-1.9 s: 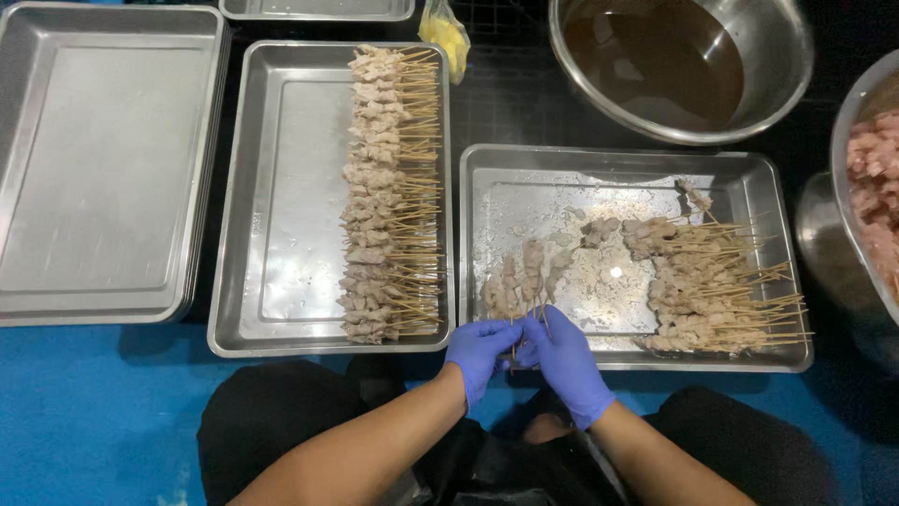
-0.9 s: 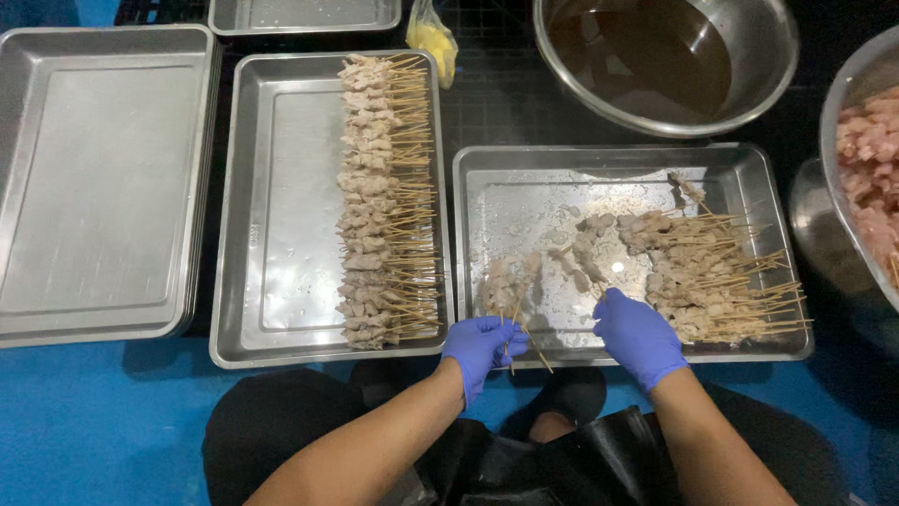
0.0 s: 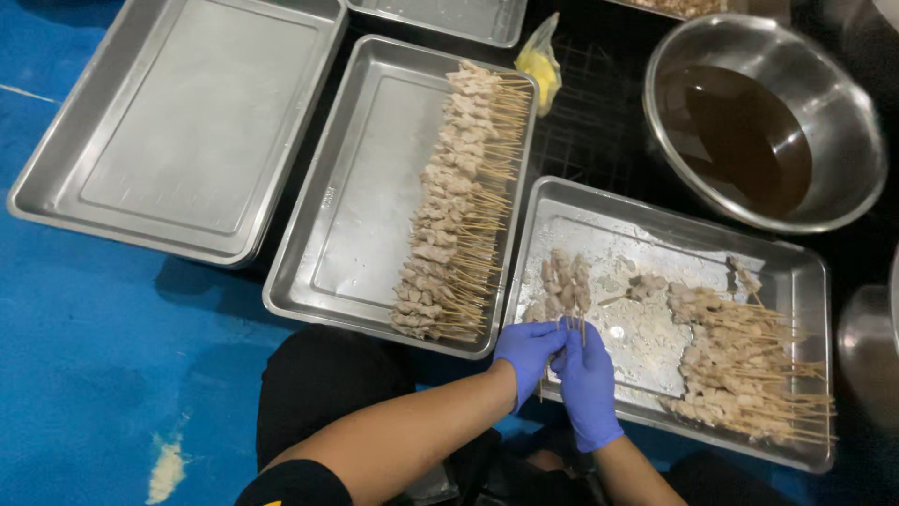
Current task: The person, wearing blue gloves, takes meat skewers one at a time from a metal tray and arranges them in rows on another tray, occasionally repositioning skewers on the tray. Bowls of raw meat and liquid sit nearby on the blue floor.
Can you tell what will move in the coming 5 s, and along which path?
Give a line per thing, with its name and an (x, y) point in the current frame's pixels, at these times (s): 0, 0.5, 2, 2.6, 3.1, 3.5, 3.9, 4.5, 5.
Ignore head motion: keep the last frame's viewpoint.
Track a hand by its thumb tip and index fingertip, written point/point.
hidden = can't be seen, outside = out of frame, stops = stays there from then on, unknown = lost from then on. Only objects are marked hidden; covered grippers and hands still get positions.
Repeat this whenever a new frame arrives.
bunch of pale meat skewers: (567, 285) (470, 178) hidden hidden hidden hidden hidden hidden hidden
bunch of pale meat skewers: (541, 311) (552, 312) (543, 337) (537, 338) (536, 329) (548, 321) (550, 303) (560, 307) (553, 301)
left hand: (567, 332)/(574, 336) (540, 276)/(537, 268) (577, 401)/(574, 405) (539, 366)/(516, 388) (533, 360)/(533, 376) (535, 359)/(537, 370) (539, 339)/(545, 354) (549, 350)/(549, 359) (546, 338)/(552, 348)
right hand: (571, 332)/(559, 326) (506, 207)/(495, 211) (563, 291)/(568, 286) (555, 389)/(559, 396) (562, 369)/(549, 376) (560, 359)/(549, 365) (605, 351)/(599, 356) (563, 343)/(560, 345) (576, 344)/(569, 341)

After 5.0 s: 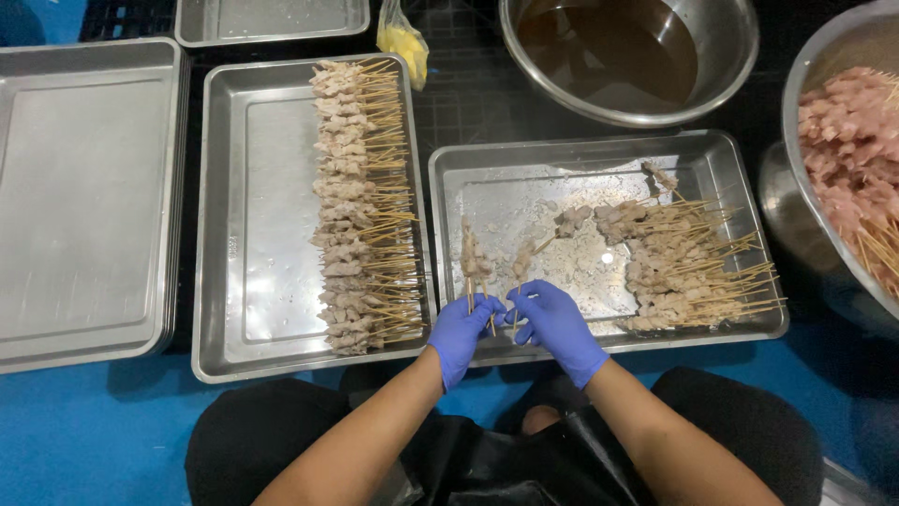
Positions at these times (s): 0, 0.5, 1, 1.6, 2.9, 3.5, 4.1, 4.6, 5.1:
bunch of pale meat skewers: (485, 264) (455, 257) (493, 267) (502, 268) (512, 268) (505, 275) (511, 265) (506, 271) (508, 275)
left hand: (491, 302)/(501, 309) (473, 291)/(482, 292) (489, 307)/(497, 312) (498, 315)/(504, 323) (495, 308)/(506, 326) (495, 318)/(493, 335) (492, 309)/(506, 303) (497, 314)/(508, 304) (502, 312)/(502, 313)
right hand: (517, 299)/(513, 297) (542, 292)/(541, 297) (507, 298)/(498, 303) (521, 295)/(510, 304) (522, 295)/(512, 306) (511, 304)/(510, 314) (517, 298)/(510, 301) (506, 313)/(496, 305) (511, 316)/(503, 314)

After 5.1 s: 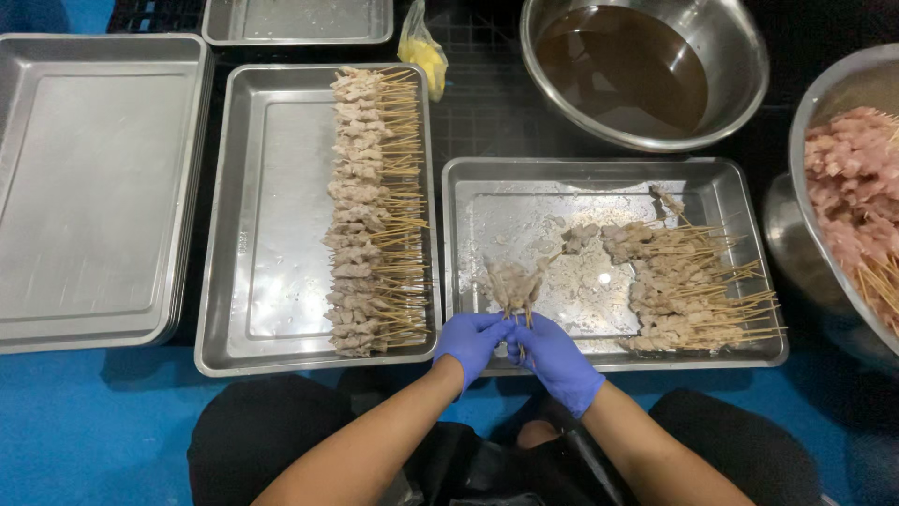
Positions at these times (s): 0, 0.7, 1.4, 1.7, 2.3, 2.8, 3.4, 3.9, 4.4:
bunch of pale meat skewers: (514, 288) (526, 270) (388, 145) (378, 150) (369, 136) (366, 135) hidden hidden hidden
left hand: (507, 325)/(506, 325) (510, 312)/(518, 303) (522, 275)/(501, 267) (551, 299)/(525, 287) (557, 305)/(533, 291) (564, 310)/(543, 296) (555, 331)/(556, 337) (532, 359)/(535, 361) (531, 362)/(528, 357)
right hand: (514, 329)/(506, 326) (525, 313)/(515, 306) (418, 170)/(427, 181) (407, 167)/(418, 173) (403, 143)/(405, 143) (395, 143)/(399, 136) (478, 133)/(478, 112) (687, 246)/(687, 233) (551, 265)/(547, 262)

